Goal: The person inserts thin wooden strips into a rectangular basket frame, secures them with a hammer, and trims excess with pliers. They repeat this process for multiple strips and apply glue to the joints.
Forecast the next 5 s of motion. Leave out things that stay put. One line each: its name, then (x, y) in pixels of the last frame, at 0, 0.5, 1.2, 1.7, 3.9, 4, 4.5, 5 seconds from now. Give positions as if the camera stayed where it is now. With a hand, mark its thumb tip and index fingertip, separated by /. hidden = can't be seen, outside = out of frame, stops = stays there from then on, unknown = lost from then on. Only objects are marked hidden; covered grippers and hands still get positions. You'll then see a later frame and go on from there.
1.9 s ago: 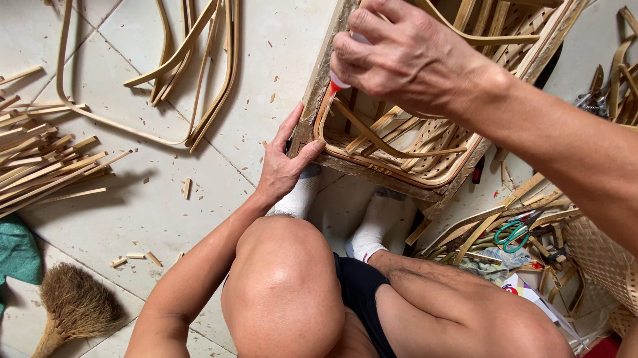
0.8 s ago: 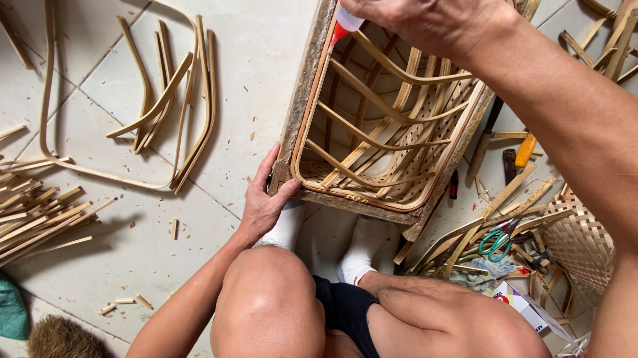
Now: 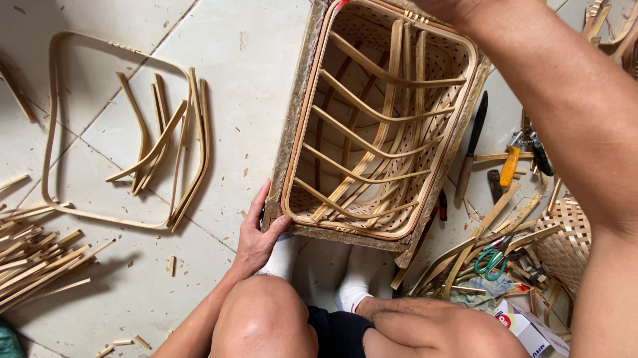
small glue bottle with red nozzle: hidden hidden (423, 10) (446, 29) (466, 132) (464, 116) (463, 117) (471, 115)
left hand: (288, 218)/(268, 182) (288, 218)/(269, 181) (286, 216)/(266, 180) (282, 216)/(265, 182) (308, 196)/(282, 165) (306, 207)/(276, 175) (304, 211)/(274, 169) (307, 213)/(281, 173)

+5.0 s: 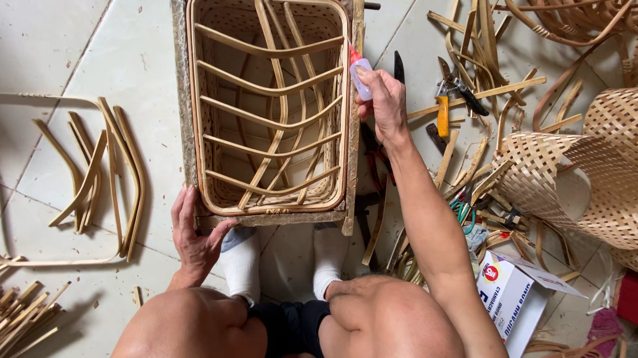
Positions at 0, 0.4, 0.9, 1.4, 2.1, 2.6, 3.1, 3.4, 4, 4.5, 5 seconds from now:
small glue bottle with red nozzle: (362, 77) (359, 107) (362, 144) (361, 159) (361, 209) (377, 222) (366, 216) (353, 216) (334, 217) (299, 216) (272, 220)
left hand: (237, 222)/(191, 190) (237, 221)/(190, 190) (239, 224)/(193, 191) (241, 227)/(192, 192) (246, 230)/(198, 193) (227, 218)/(195, 185) (229, 214)/(201, 183) (228, 215)/(202, 183) (225, 219)/(203, 184) (221, 219)/(200, 185) (217, 219)/(197, 186)
right hand: (363, 73)/(361, 87) (360, 107)/(360, 118) (362, 136)/(361, 145) (362, 159)/(361, 168) (363, 207)/(362, 216) (371, 235)/(382, 210) (371, 225)/(370, 203) (359, 224)/(356, 204) (339, 223)/(334, 205) (304, 221)/(299, 206) (275, 224)/(272, 207)

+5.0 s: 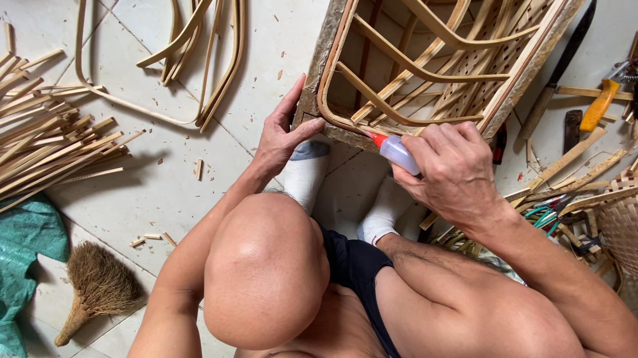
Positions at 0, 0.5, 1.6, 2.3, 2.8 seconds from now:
left hand: (320, 123)/(305, 76) (321, 127)/(308, 77) (325, 112)/(311, 73) stops

